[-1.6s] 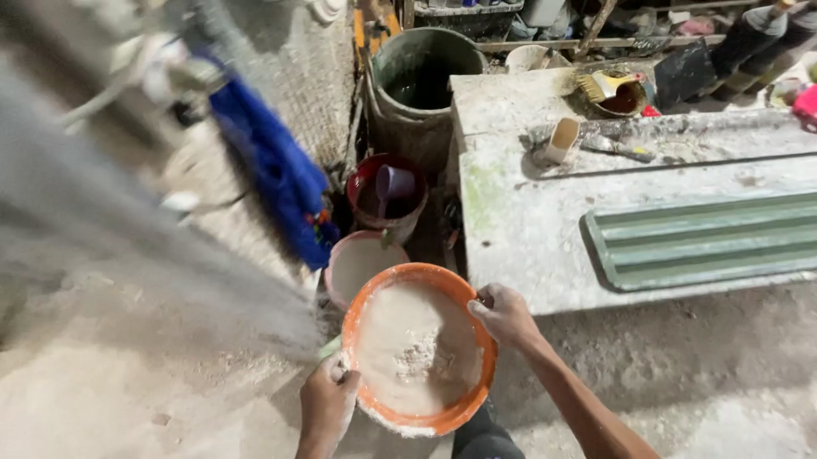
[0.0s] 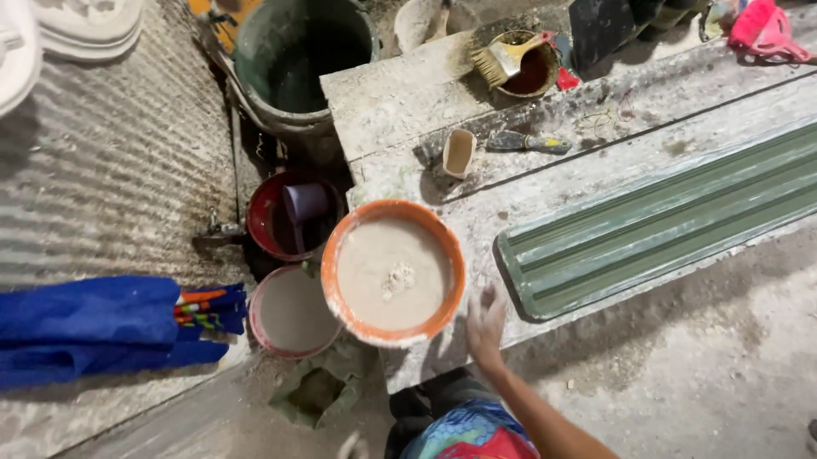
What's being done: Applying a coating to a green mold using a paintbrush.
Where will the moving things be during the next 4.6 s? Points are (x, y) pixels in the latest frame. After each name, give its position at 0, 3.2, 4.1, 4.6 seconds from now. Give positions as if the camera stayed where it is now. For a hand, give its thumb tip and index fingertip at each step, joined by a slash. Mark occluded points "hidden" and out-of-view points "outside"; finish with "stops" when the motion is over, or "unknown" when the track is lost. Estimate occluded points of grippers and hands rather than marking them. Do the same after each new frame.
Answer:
wide yellow paintbrush with red-tipped handle: (509, 57) (559, 44) outside outside
left hand: (375, 445)/(371, 433) (438, 343)/(413, 343) (460, 275)/(437, 264) (592, 183)/(568, 172)
right hand: (473, 297)/(488, 284) (579, 49)/(571, 48) outside outside

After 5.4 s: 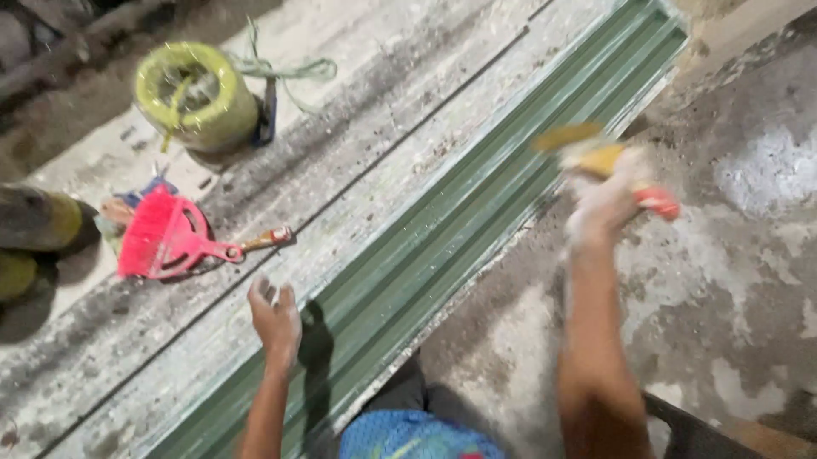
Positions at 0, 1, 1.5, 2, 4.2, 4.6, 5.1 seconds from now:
wide yellow paintbrush with red-tipped handle: (600, 161) (684, 36) (706, 35) (533, 171) outside (338, 342) (564, 175)
left hand: (285, 287)/(261, 279) (418, 221)/(386, 222) (412, 241)/(381, 247) (358, 383)/(328, 396) outside outside (443, 394)/(419, 399)
right hand: (636, 153)/(631, 153) (708, 17)/(697, 19) (769, 25)/(760, 30) (541, 163)/(538, 165) outside (354, 336)/(339, 339) (584, 178)/(566, 175)

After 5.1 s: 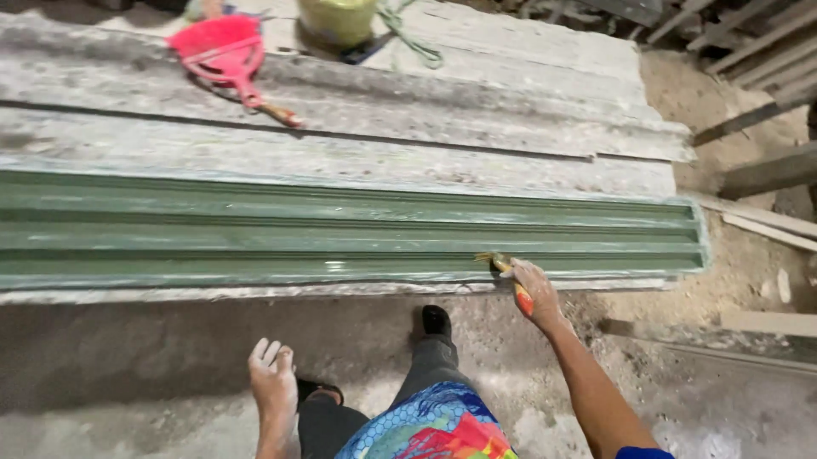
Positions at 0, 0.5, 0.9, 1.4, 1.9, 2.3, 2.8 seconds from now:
wide yellow paintbrush with red-tipped handle: (508, 272) (711, 257) (634, 251) (649, 252) (587, 248) (692, 254) (314, 230)
left hand: (285, 348)/(264, 340) (382, 332)/(359, 324) (383, 328)/(360, 322) (379, 366)/(355, 366) (413, 338)/(386, 334) (363, 406)/(339, 407) (284, 400)/(263, 402)
right hand: (519, 287)/(509, 272) (707, 264)/(702, 252) (643, 256)/(634, 255) (643, 254)/(644, 262) (595, 260)/(584, 256) (689, 264)/(688, 265) (320, 249)/(313, 245)

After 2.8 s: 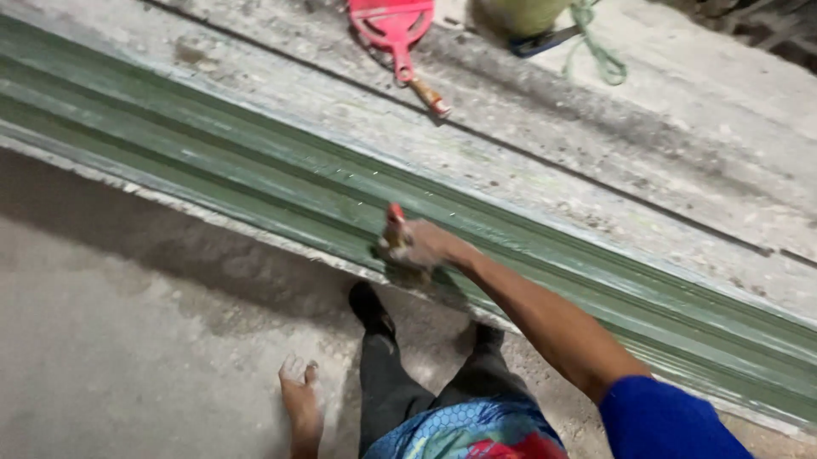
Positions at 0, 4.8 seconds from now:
wide yellow paintbrush with red-tipped handle: (394, 233) outside
right hand: (393, 255)/(388, 246) outside/(804, 392)

